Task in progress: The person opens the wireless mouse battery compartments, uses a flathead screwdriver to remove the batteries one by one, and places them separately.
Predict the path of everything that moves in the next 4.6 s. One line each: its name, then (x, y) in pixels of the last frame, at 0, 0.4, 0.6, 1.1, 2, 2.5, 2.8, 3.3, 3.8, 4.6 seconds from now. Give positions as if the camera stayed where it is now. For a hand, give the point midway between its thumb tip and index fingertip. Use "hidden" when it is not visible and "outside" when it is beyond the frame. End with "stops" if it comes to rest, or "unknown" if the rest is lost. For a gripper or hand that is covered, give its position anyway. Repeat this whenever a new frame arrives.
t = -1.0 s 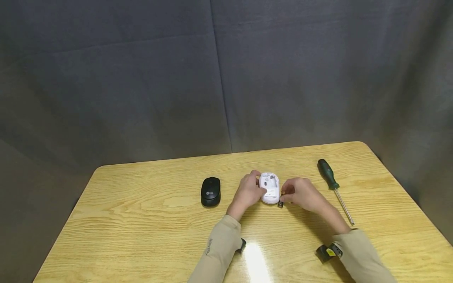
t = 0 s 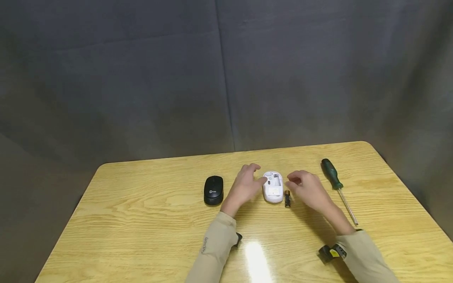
left hand: (261, 170) (251, 163) (247, 162) (224, 166) (210, 181) (212, 188) stops
right hand: (284, 178) (283, 169) (275, 166) (253, 164) (227, 178) (224, 187) stops

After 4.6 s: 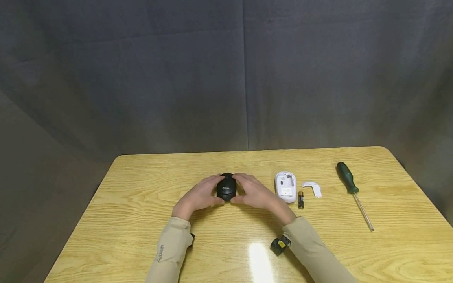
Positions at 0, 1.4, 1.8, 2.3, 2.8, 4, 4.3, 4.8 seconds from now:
black wireless mouse: (226, 187) (228, 188) (229, 185) (230, 180) (231, 176) (234, 177) stops
left hand: (226, 186) (226, 187) (227, 184) (230, 176) (229, 170) (231, 170) stops
right hand: (233, 185) (231, 186) (232, 182) (235, 173) (236, 169) (238, 167) stops

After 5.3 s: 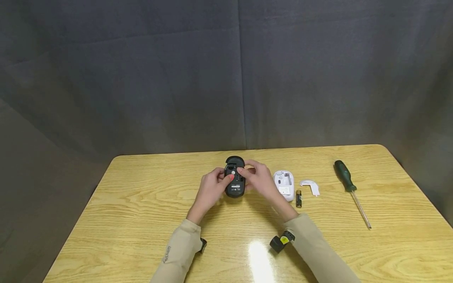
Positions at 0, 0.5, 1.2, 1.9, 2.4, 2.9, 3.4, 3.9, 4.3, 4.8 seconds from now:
black wireless mouse: (235, 181) (236, 182) (233, 180) (228, 175) stops
black battery cover: (236, 160) (247, 153) (251, 157) (247, 169) (245, 175) (243, 187) stops
black and gold battery: hidden (241, 176) (237, 173) (233, 169) (232, 168) stops
left hand: (232, 172) (233, 173) (229, 171) (226, 167) stops
right hand: (238, 166) (247, 161) (251, 155) (248, 166) (247, 172) (245, 184) (247, 187) (247, 183) (252, 176) (271, 166)

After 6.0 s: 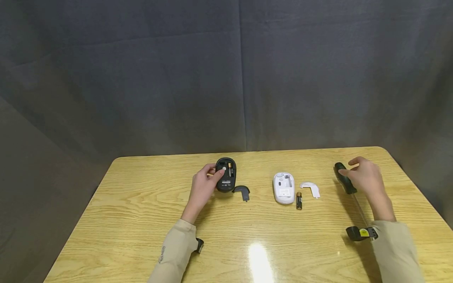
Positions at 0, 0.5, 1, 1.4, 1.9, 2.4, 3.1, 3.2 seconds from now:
green-handled screwdriver: (352, 193) (352, 193) (351, 193) (350, 193) (345, 180) (341, 163) (340, 150) (339, 147)
right hand: (340, 166) (342, 177) (340, 184) (340, 184) (335, 170) (337, 155) (340, 146) (338, 145)

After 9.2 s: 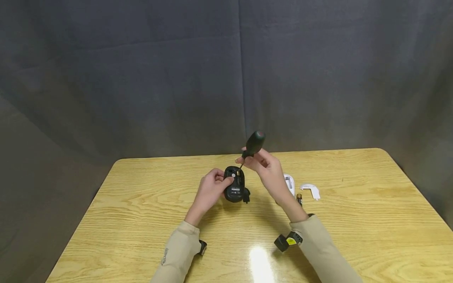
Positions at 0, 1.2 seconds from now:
green-handled screwdriver: (248, 153) (268, 144)
right hand: (244, 153) (263, 142)

